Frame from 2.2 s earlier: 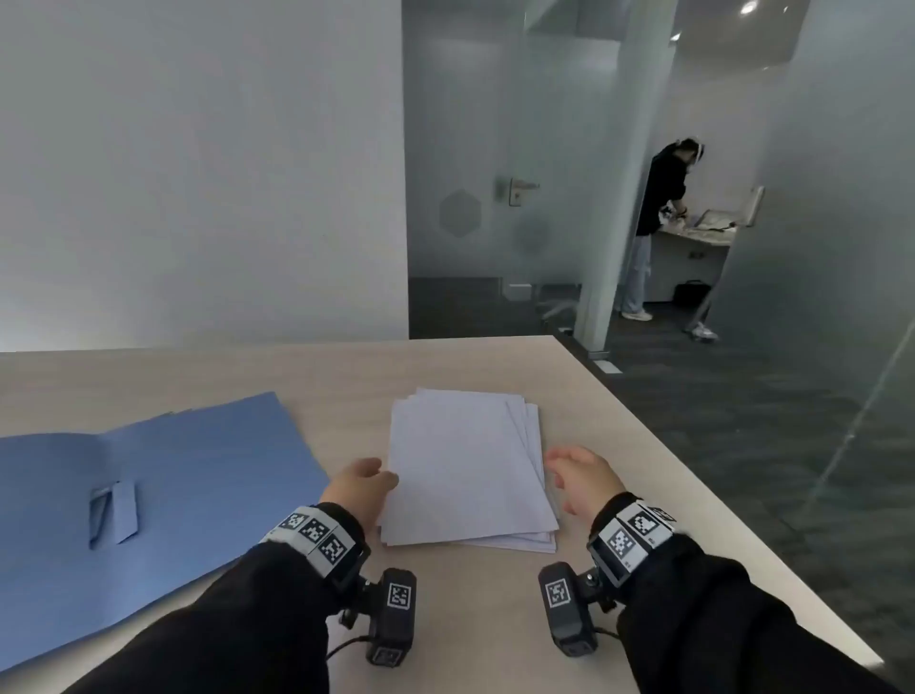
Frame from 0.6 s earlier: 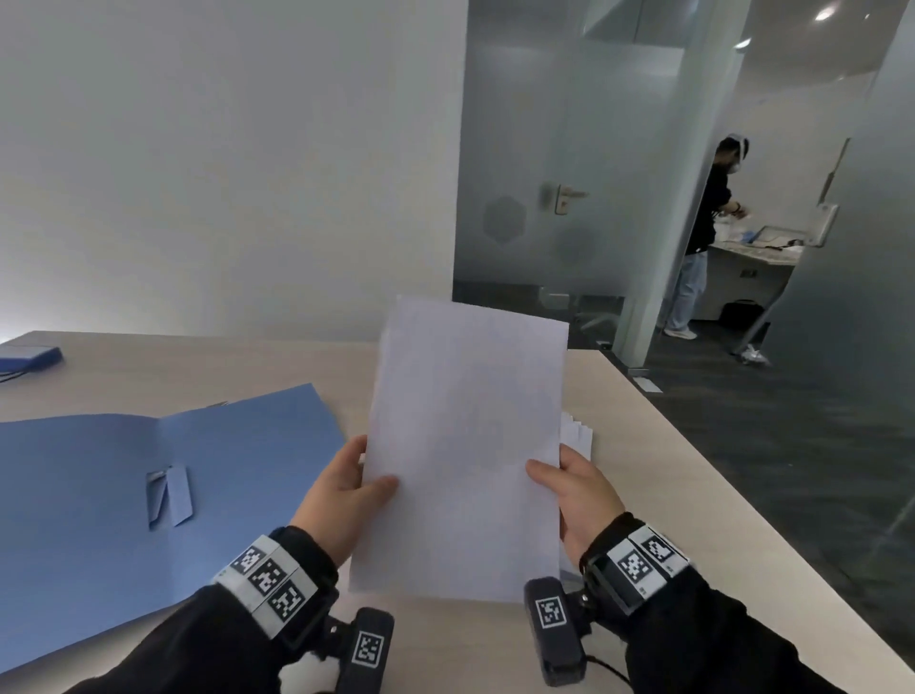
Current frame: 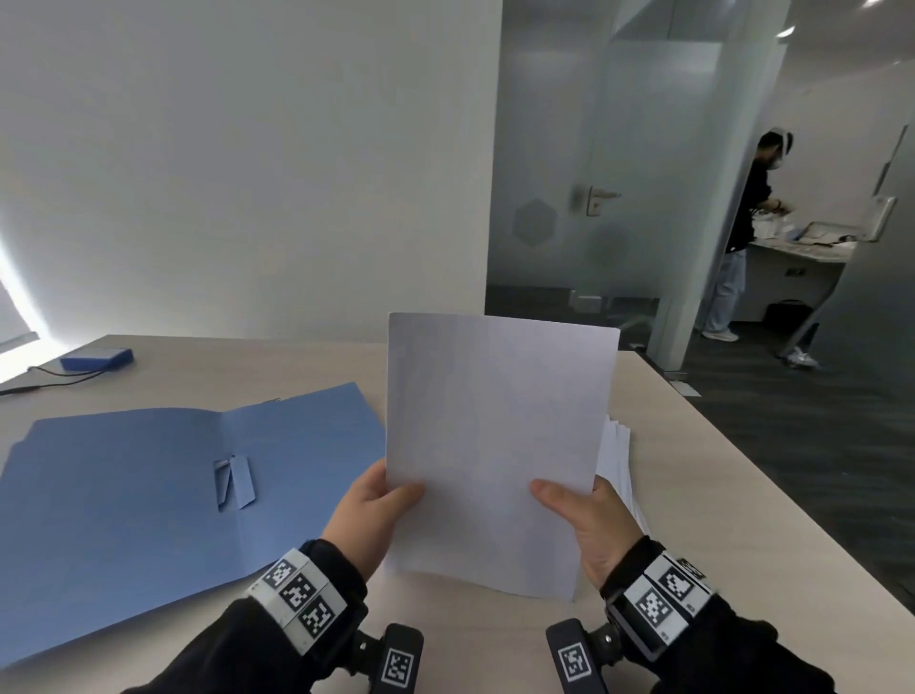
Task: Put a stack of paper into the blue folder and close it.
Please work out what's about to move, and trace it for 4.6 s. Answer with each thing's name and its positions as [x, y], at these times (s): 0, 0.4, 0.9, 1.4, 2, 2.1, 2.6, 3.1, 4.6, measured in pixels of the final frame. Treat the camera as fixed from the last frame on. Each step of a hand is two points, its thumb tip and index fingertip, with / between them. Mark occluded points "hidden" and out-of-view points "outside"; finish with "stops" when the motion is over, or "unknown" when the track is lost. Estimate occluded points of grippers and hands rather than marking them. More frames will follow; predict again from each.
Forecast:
stack of white paper: [493, 455] [434, 438] [344, 450] [295, 463] [292, 463] [294, 458] [292, 465] [365, 516] hidden
blue folder: [222, 494] [222, 494] [222, 494] [174, 484] [197, 442] [209, 447] [239, 452] [330, 472] [326, 474]
left hand: [424, 486]/[431, 460] [372, 485]/[388, 474] [229, 541]/[241, 549] [144, 558]/[163, 554] [137, 498]/[166, 490] [159, 497]/[173, 486] [202, 494]/[223, 503] [201, 521]/[213, 500] [213, 538]/[225, 485]
right hand: [529, 486]/[526, 470] [507, 497]/[493, 490] [411, 460]/[396, 458] [358, 473]/[350, 471] [355, 482]/[347, 476] [357, 480]/[346, 473] [347, 483]/[338, 474] [348, 474]/[346, 475] [389, 466]/[397, 453]

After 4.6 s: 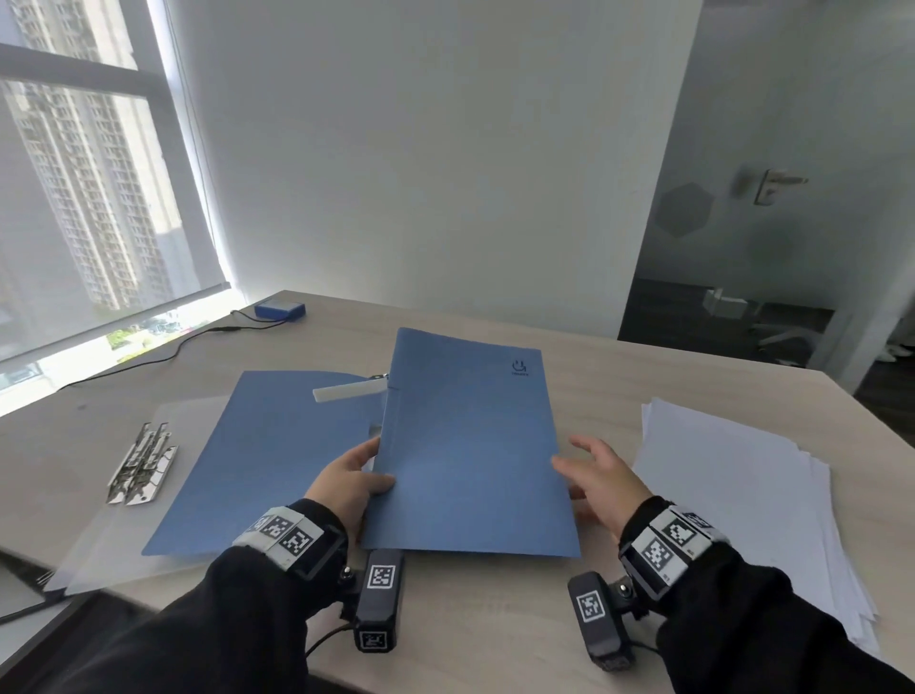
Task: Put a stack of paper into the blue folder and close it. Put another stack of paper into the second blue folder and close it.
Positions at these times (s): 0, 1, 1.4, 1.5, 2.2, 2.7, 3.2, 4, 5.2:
blue folder: [469, 446] [574, 459] [572, 465] [562, 457] [584, 375] [585, 391] stops
stack of white paper: hidden hidden hidden hidden hidden hidden [753, 501] [775, 527] [790, 533]
left hand: [391, 488]/[402, 442] [468, 425]/[471, 444] [501, 448]/[497, 431] [492, 441]/[489, 425] [472, 444]/[477, 448] [499, 439]/[511, 447] [653, 500]/[685, 500] [719, 538]/[686, 482] [728, 549]/[703, 492]
right hand: [556, 455]/[560, 442] [671, 484]/[652, 457] [657, 489]/[641, 466] [659, 497]/[644, 482] [645, 423]/[636, 400] [665, 432]/[660, 428] [895, 559]/[877, 548] [897, 573]/[878, 569] [879, 565]/[876, 578]

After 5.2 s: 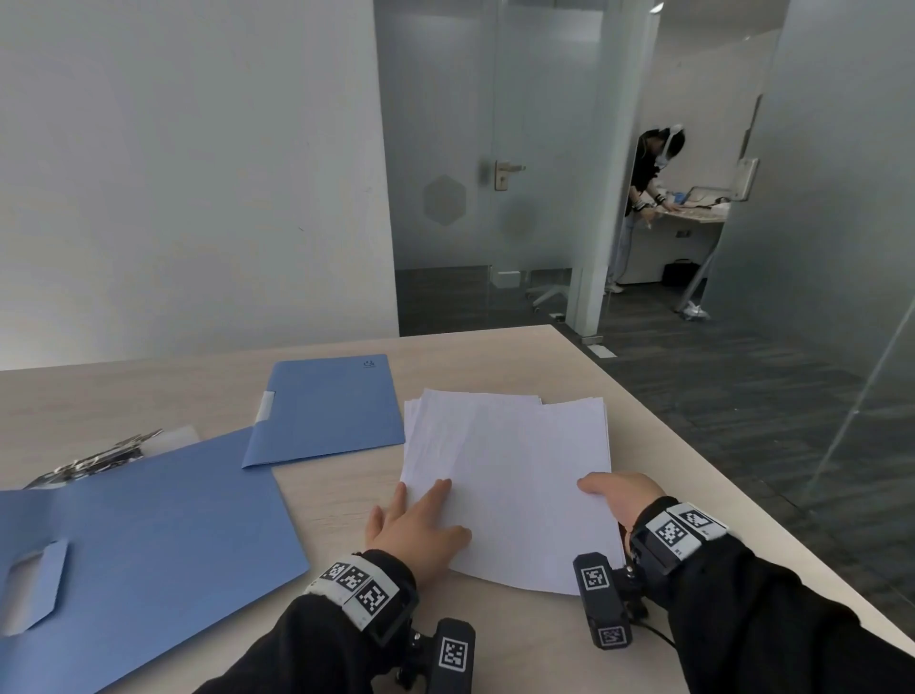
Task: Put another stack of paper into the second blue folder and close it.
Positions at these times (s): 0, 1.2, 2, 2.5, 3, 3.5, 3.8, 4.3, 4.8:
stack of white paper: [512, 489] [530, 474] [417, 440] [227, 498] [123, 547] [107, 555] [157, 621] [217, 610] hidden
blue folder: [122, 558] [122, 558] [122, 558] [122, 558] outside outside [165, 521] [171, 539] [157, 522]
left hand: [463, 530]/[448, 477] [420, 482]/[444, 473] [342, 509]/[361, 496] [18, 619]/[49, 609] outside outside outside [18, 662]/[38, 624] outside/[3, 592]
right hand: [576, 487]/[579, 498] [587, 528]/[565, 501] [490, 514]/[482, 503] [313, 523]/[308, 522] [227, 541]/[230, 540] [216, 551]/[220, 547] [208, 569]/[209, 583] [257, 541]/[248, 555] [253, 528]/[254, 509]

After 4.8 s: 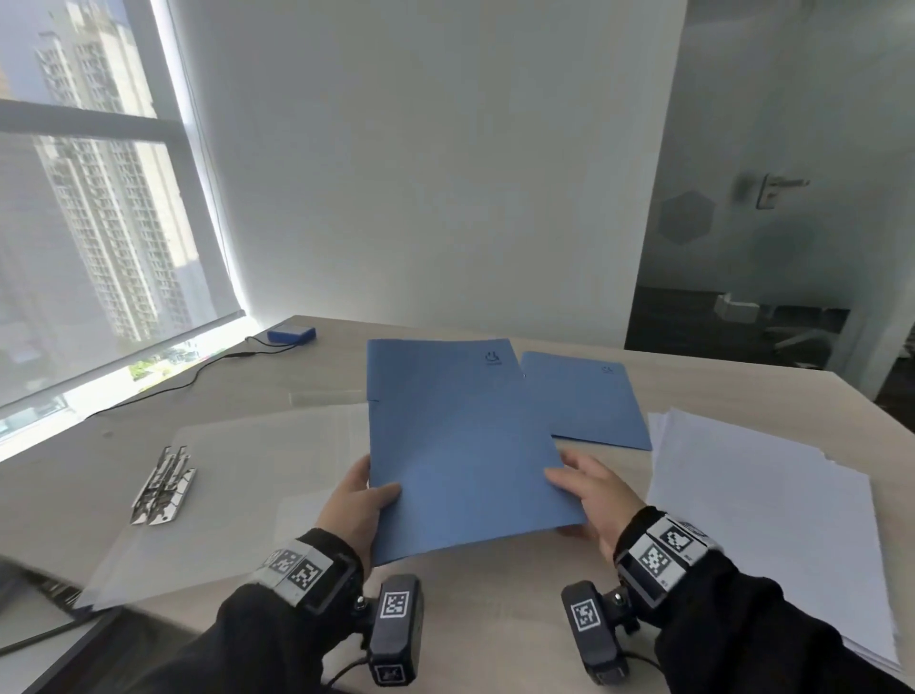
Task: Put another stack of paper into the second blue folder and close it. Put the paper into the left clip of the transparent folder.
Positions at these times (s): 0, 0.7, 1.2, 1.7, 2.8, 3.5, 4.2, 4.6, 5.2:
blue folder: [465, 446] [487, 445] [488, 449] [524, 438] [582, 400] stops
stack of white paper: hidden hidden hidden hidden [745, 497] [772, 515] [795, 530] [801, 528] [838, 465]
left hand: [399, 494]/[404, 456] [388, 432]/[378, 453] [426, 433]/[431, 426] [465, 442]/[472, 439] [598, 491]/[613, 494] [705, 532]/[685, 484] [716, 546]/[701, 494] [716, 540]/[698, 490] [724, 437]/[725, 422]
right hand: [549, 473]/[544, 459] [591, 474]/[573, 452] [586, 478]/[572, 457] [633, 462]/[619, 445] [786, 479]/[767, 481] outside outside/[908, 582] [913, 574]/[907, 582] outside

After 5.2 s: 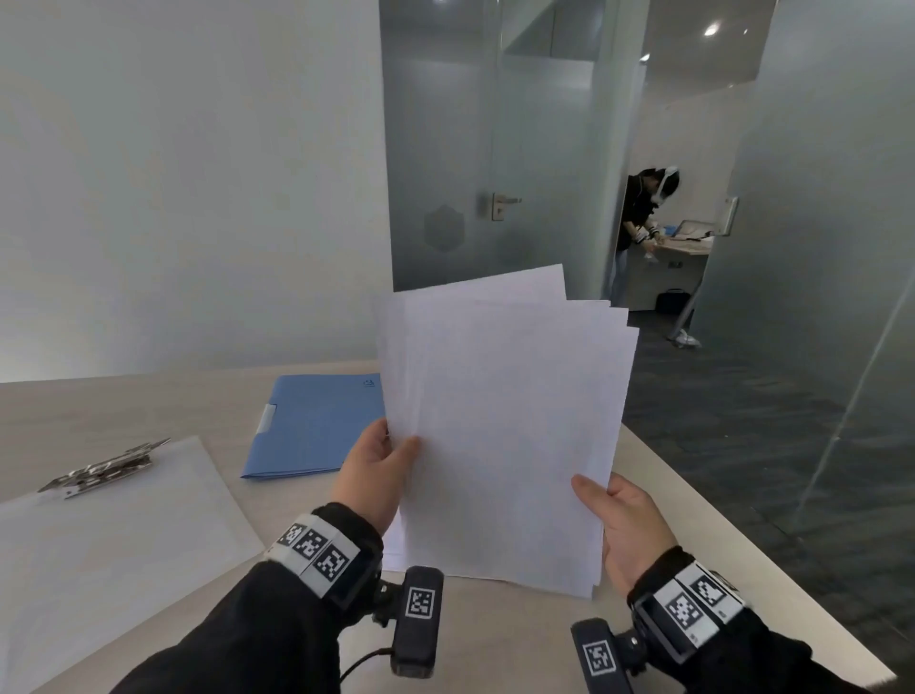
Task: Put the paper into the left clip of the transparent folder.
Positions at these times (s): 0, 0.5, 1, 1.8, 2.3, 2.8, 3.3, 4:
stack of white paper: [500, 436] [511, 464] [439, 448] [222, 473] [48, 576] outside outside outside
transparent folder with metal clips: [114, 558] [114, 558] [114, 558] outside outside [147, 537] [139, 540] [120, 549]
left hand: [416, 437]/[418, 421] [425, 470]/[443, 462] [360, 481]/[380, 478] outside outside outside outside outside
right hand: [574, 480]/[562, 478] [554, 507]/[543, 491] [503, 507]/[491, 499] [281, 511]/[266, 504] [129, 580]/[112, 579] outside outside outside

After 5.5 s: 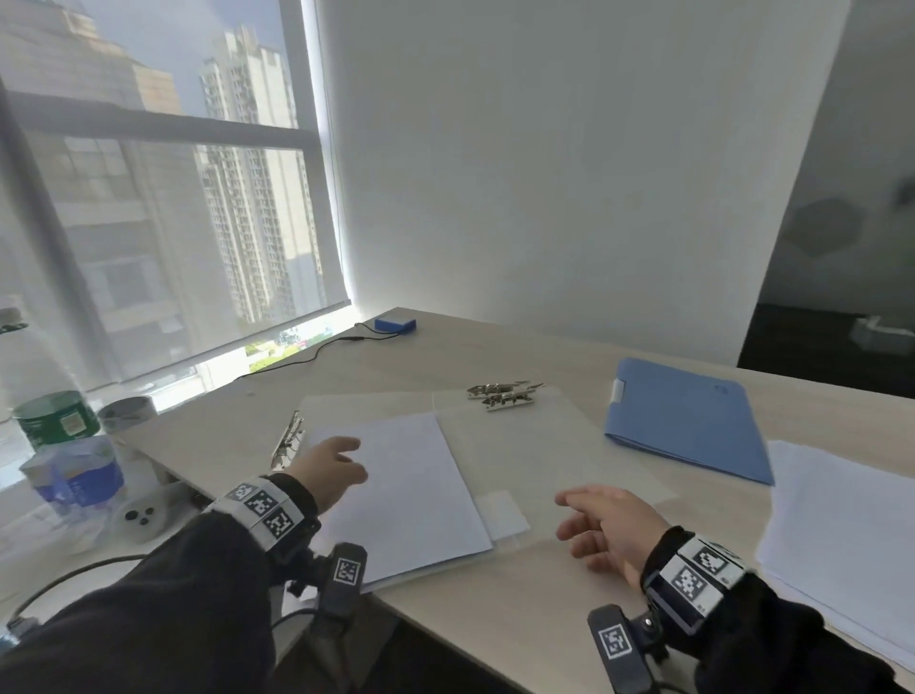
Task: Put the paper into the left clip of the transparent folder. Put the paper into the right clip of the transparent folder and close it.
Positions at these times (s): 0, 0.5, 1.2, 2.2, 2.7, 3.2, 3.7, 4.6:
transparent folder with metal clips: [508, 472] [508, 472] [508, 472] [508, 472] [508, 472] [508, 472] [508, 472] [470, 466]
stack of white paper: hidden outside outside outside outside outside outside [697, 492]
left hand: [362, 476]/[359, 449] [709, 557]/[728, 559] [836, 584]/[825, 534] [848, 599]/[851, 555] [843, 592]/[831, 550] [873, 488]/[891, 484] [862, 554]/[883, 554] [544, 509]/[539, 497]
right hand: [569, 497]/[557, 503] outside/[902, 568] outside outside outside outside outside [760, 542]/[738, 532]

